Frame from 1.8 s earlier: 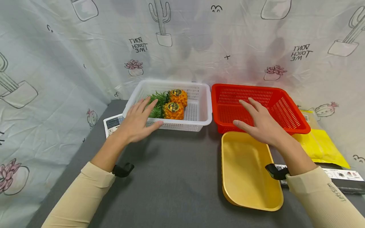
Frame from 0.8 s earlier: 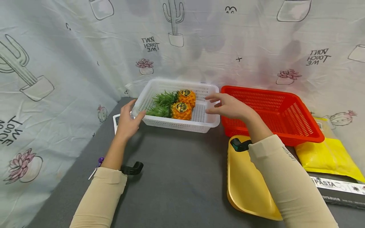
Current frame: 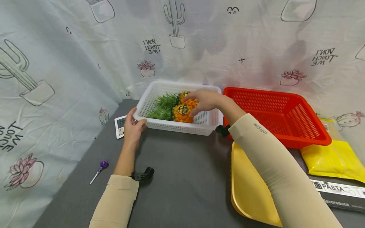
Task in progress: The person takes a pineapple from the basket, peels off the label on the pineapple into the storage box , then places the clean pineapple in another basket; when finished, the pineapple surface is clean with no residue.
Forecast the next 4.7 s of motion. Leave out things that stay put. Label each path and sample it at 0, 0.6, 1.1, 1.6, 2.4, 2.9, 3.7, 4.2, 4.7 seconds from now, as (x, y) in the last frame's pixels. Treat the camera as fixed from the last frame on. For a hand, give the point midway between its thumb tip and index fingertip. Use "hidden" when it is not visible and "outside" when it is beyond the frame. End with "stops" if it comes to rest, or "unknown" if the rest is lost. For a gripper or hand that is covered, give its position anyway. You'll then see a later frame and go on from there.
small pineapple: (178, 114) (178, 114) (178, 114) (177, 114) (177, 114) (178, 112) (186, 104) (194, 118) (196, 138)
round black and gold label: (183, 110) (183, 110) (183, 110) (182, 109) (182, 110) (184, 107) (194, 98) (204, 113) (208, 133)
right hand: (185, 109) (176, 106) (176, 110) (178, 112) (180, 113) (180, 109) (190, 101) (199, 114) (202, 134)

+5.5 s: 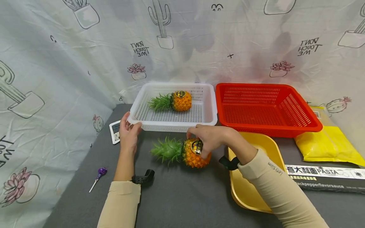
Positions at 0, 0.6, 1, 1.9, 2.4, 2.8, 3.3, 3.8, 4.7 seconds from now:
left hand: (131, 117) (131, 117) (128, 116) (185, 148) (190, 153) stops
right hand: (194, 149) (193, 153) (193, 153) (195, 154) (196, 154) (196, 152) (196, 146) (198, 145) (198, 140)

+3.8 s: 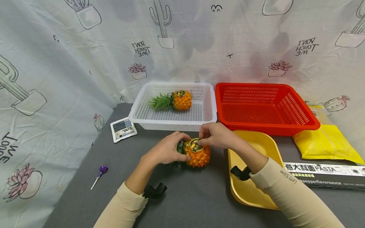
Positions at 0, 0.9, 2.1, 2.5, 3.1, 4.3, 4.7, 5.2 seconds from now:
round black and gold label: (196, 145) (199, 143) (239, 150) (239, 153) (239, 154) stops
right hand: (198, 143) (198, 138) (235, 145) (236, 148) (237, 150) (228, 141) (217, 140) (203, 143)

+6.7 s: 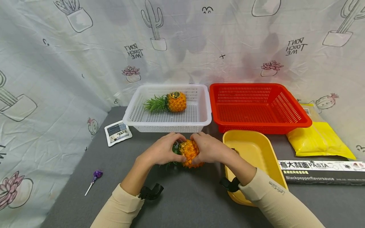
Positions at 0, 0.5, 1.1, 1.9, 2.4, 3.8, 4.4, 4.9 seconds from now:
small pineapple: (185, 153) (185, 153) (190, 152) (209, 143) (220, 121) (251, 96) (254, 96) (250, 98)
left hand: (185, 151) (184, 149) (172, 128) (172, 124) stops
right hand: (189, 154) (189, 153) (199, 151) (220, 141) (231, 119) (258, 93) (263, 95) (260, 96)

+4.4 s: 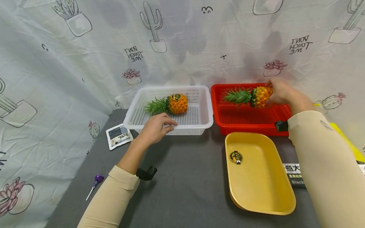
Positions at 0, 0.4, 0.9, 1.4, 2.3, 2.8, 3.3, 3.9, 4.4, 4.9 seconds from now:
small pineapple: (256, 97) (253, 99) (250, 100) (250, 102) stops
right hand: (266, 95) (263, 97) (259, 97) (258, 99) unknown

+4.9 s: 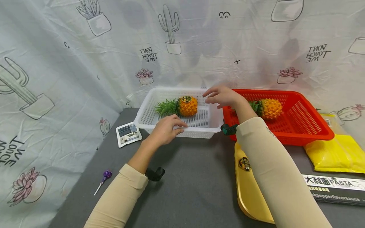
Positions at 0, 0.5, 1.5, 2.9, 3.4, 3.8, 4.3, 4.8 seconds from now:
small pineapple: (182, 106) (182, 106) (182, 106) (181, 106) (181, 105) (181, 102) (185, 98) (190, 98)
right hand: (203, 98) (197, 101) (193, 98) (187, 103) (187, 102) (187, 99) (192, 95) (198, 95)

